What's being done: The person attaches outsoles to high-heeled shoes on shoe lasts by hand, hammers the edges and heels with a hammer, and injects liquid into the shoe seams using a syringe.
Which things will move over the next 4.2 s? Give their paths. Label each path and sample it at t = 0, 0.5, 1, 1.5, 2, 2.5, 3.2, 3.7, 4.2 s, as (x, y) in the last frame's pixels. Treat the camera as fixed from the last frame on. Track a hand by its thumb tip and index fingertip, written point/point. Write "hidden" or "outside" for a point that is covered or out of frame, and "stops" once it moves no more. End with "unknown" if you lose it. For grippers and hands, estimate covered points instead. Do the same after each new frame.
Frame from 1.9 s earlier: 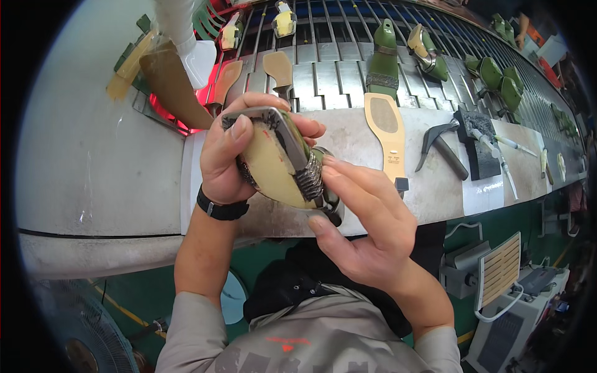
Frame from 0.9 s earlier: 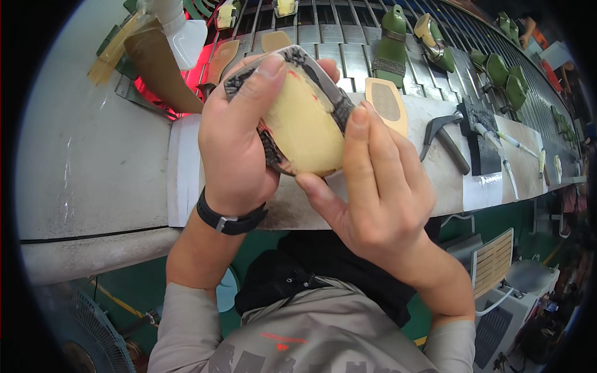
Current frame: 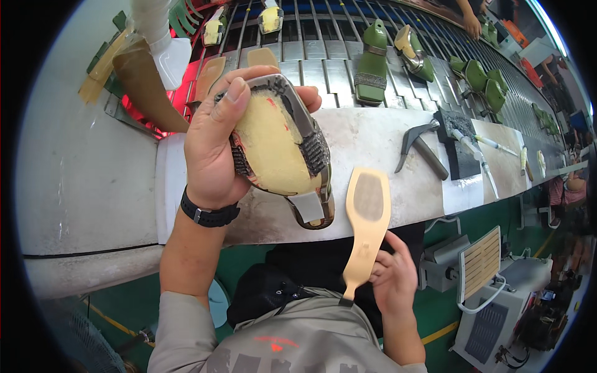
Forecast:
metallic sandal on green last: (280, 147) (314, 169) (290, 193) (311, 193) (312, 197) (346, 182) (359, 182) (319, 223) (303, 210)
tan outsole with silver heel: (366, 228) (380, 259) (338, 245) (344, 248) (368, 236) (398, 193) (386, 238) (324, 288) (283, 252)
left hand: (225, 79)/(274, 65) (293, 100)/(326, 83) (314, 291)/(362, 152) (334, 291)/(367, 165) (361, 224)/(391, 147) (360, 71)/(406, 84) (370, 201)/(387, 147) (324, 249)/(269, 215) (270, 183)/(244, 162)
right hand: (393, 254)/(383, 235) (374, 280)/(362, 255) (347, 256)/(323, 263) (344, 265)/(341, 281) (376, 247)/(345, 240) (415, 185)/(373, 178) (403, 240)/(355, 250) (298, 290)/(304, 286) (294, 270)/(304, 270)

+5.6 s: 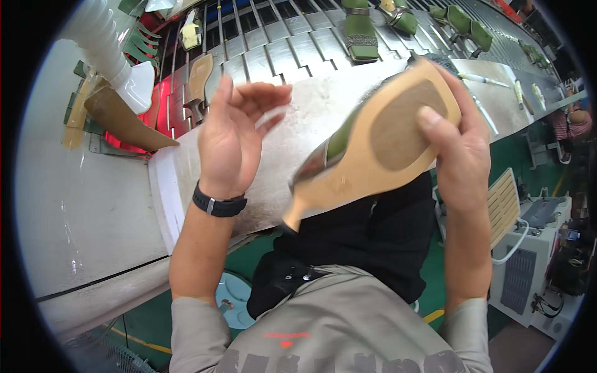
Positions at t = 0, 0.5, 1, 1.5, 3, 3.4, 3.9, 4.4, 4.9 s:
metallic sandal on green last: (340, 142) (293, 172) (278, 162) (277, 164) (304, 168) (303, 174) (305, 173) (308, 174) (274, 148)
tan outsole with silver heel: (373, 154) (318, 193) (297, 190) (293, 192) (326, 160) (324, 165) (326, 167) (329, 162) (287, 166)
left hand: (217, 76)/(271, 84) (248, 98)/(313, 120) (231, 109)/(312, 126) (232, 109)/(309, 125) (285, 76)/(317, 81) (293, 82)/(314, 82) (280, 79)/(315, 79) (294, 77)/(319, 81) (258, 192)/(221, 149)
right hand: (424, 103)/(421, 64) (352, 205)/(357, 164) (309, 175)/(305, 151) (302, 172)/(296, 151) (322, 143)/(336, 149) (316, 151)/(333, 152) (304, 138)/(325, 146) (313, 172)/(330, 121) (301, 178)/(300, 123)

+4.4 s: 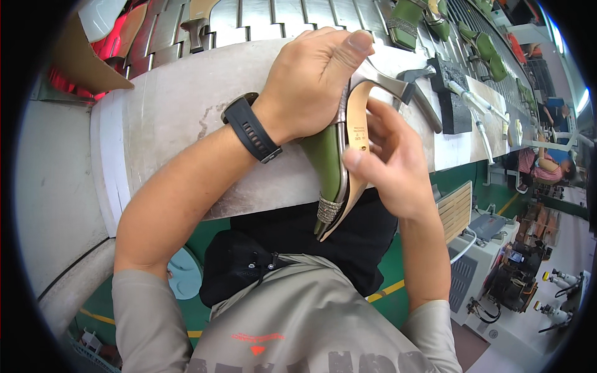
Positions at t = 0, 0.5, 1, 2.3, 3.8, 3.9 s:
metallic sandal on green last: (328, 149) (303, 108) (305, 129) (318, 135) (334, 134) (335, 136)
tan outsole with silver heel: (357, 142) (313, 136) (310, 168) (326, 170) (357, 139) (360, 137)
cobbler's hammer: (418, 91) (418, 91) (418, 91) (418, 91) (429, 176) (436, 174)
left hand: (369, 37)/(369, 51) (265, 160)/(228, 91) (297, 195)/(292, 135) (305, 203)/(302, 118) (336, 160)/(367, 76) (336, 161)/(368, 77)
right hand: (341, 150)/(357, 95) (321, 153)/(340, 89) (321, 163)/(325, 98) (347, 161)/(354, 90) (404, 163)/(416, 133) (412, 165)/(423, 134)

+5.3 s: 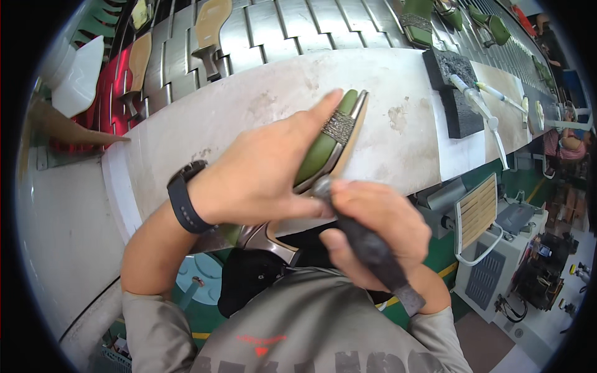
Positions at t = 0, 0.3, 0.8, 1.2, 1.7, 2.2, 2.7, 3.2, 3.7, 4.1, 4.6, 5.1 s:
metallic sandal on green last: (308, 168) (294, 168) (294, 172) (285, 183) (288, 176) (297, 180) (318, 175) (338, 239) (323, 276) (280, 276) (246, 194) (245, 200)
tan outsole with silver heel: (336, 170) (290, 212) (291, 210) (307, 200) (312, 188) (309, 206) (339, 179) (388, 235) (417, 278) (347, 244) (287, 201) (286, 202)
cobbler's hammer: (368, 244) (324, 262) (301, 271) (349, 266) (326, 273) (357, 274) (448, 168) (431, 154) hidden outside (376, 301) (373, 260)
left hand: (316, 182)/(328, 84) (312, 172)/(309, 133) (314, 179)/(306, 137) (302, 149)/(303, 129) (300, 141)/(302, 128) (311, 150)/(308, 124) (339, 189)/(329, 116) (382, 260)/(438, 74) (390, 261)/(480, 212) (358, 309)/(388, 306) (301, 241)/(270, 241) (292, 249)/(279, 243)
right hand: (327, 224)/(340, 200) (303, 244)/(310, 220) (293, 256)/(289, 234) (319, 226)/(332, 207) (297, 238)/(301, 218) (324, 237)/(336, 215) (400, 149)/(404, 128) (410, 136)/(402, 123) outside/(473, 362) outside/(433, 364) (347, 288)/(347, 265) (359, 256)/(349, 235)

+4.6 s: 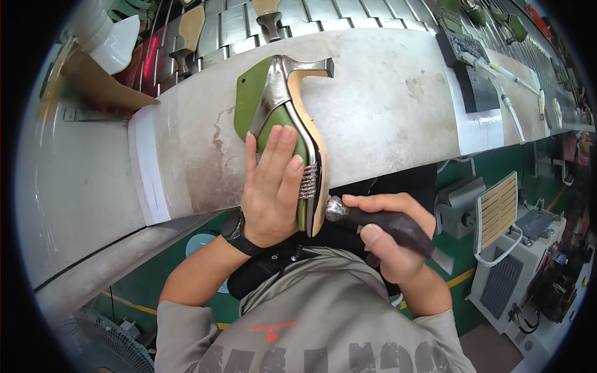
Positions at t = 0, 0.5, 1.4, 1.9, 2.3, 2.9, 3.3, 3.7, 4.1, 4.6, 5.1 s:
metallic sandal on green last: (278, 126) (277, 130) (277, 131) (273, 124) (271, 112) (277, 127) (274, 128) (277, 134) (280, 132) (282, 131) (275, 129)
tan outsole with silver heel: (312, 135) (311, 136) (304, 128) (301, 124) (300, 108) (299, 109) (301, 100) (316, 141) (319, 137) (304, 124) (302, 124)
cobbler's hammer: (392, 226) (387, 188) (378, 222) (383, 231) (393, 187) (390, 108) (395, 185) (379, 248) (477, 224) (418, 116) (346, 75)
left hand: (322, 188)/(295, 152) (313, 190)/(302, 158) (310, 181)/(320, 142) (307, 182)/(322, 148) (305, 177)/(302, 122) (313, 157)/(312, 113) (305, 139)/(316, 128) (304, 132)/(316, 126) (306, 132)/(315, 127) (260, 79)/(279, 65) (261, 75)/(273, 54)
right hand: (363, 225)/(364, 199) (376, 191)/(367, 171) (356, 237)/(357, 201) (343, 236)/(347, 200) (358, 203)/(351, 158) (358, 120)/(356, 102) (354, 197)/(357, 165) (338, 239)/(338, 210) (517, 252)/(504, 205) (451, 87)/(413, 81) (354, 38)/(334, 55)

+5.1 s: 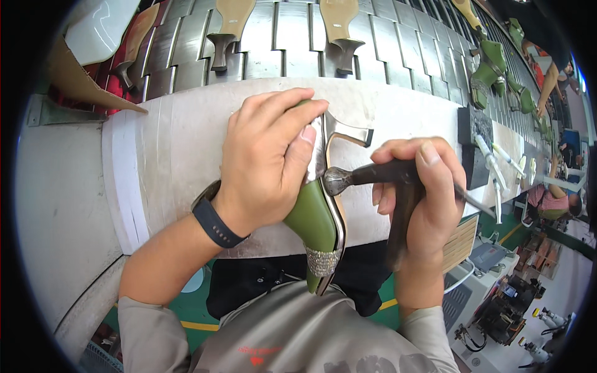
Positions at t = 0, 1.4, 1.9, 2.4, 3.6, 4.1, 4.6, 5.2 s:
metallic sandal on green last: (308, 196) (296, 199) (293, 200) (293, 200) (279, 202) (274, 199) (269, 202) (262, 205)
tan outsole with silver heel: (338, 199) (326, 198) (322, 197) (324, 198) (306, 193) (299, 191) (295, 193) (291, 196)
cobbler's hammer: (403, 177) (417, 185) (471, 174) (383, 201) (345, 234) (340, 235) (332, 242) (339, 236)
left hand: (301, 128)/(317, 102) (292, 129)/(307, 104) (282, 126)/(298, 103) (282, 123)/(298, 102) (275, 130)/(290, 106) (268, 131)/(284, 105) unknown
right hand: (423, 143)/(396, 148) (453, 154)/(417, 151) (486, 150)/(438, 126) (356, 198)/(356, 178) (323, 212)/(331, 166) (320, 212)/(326, 169) (313, 211)/(319, 168) (308, 212)/(320, 170)

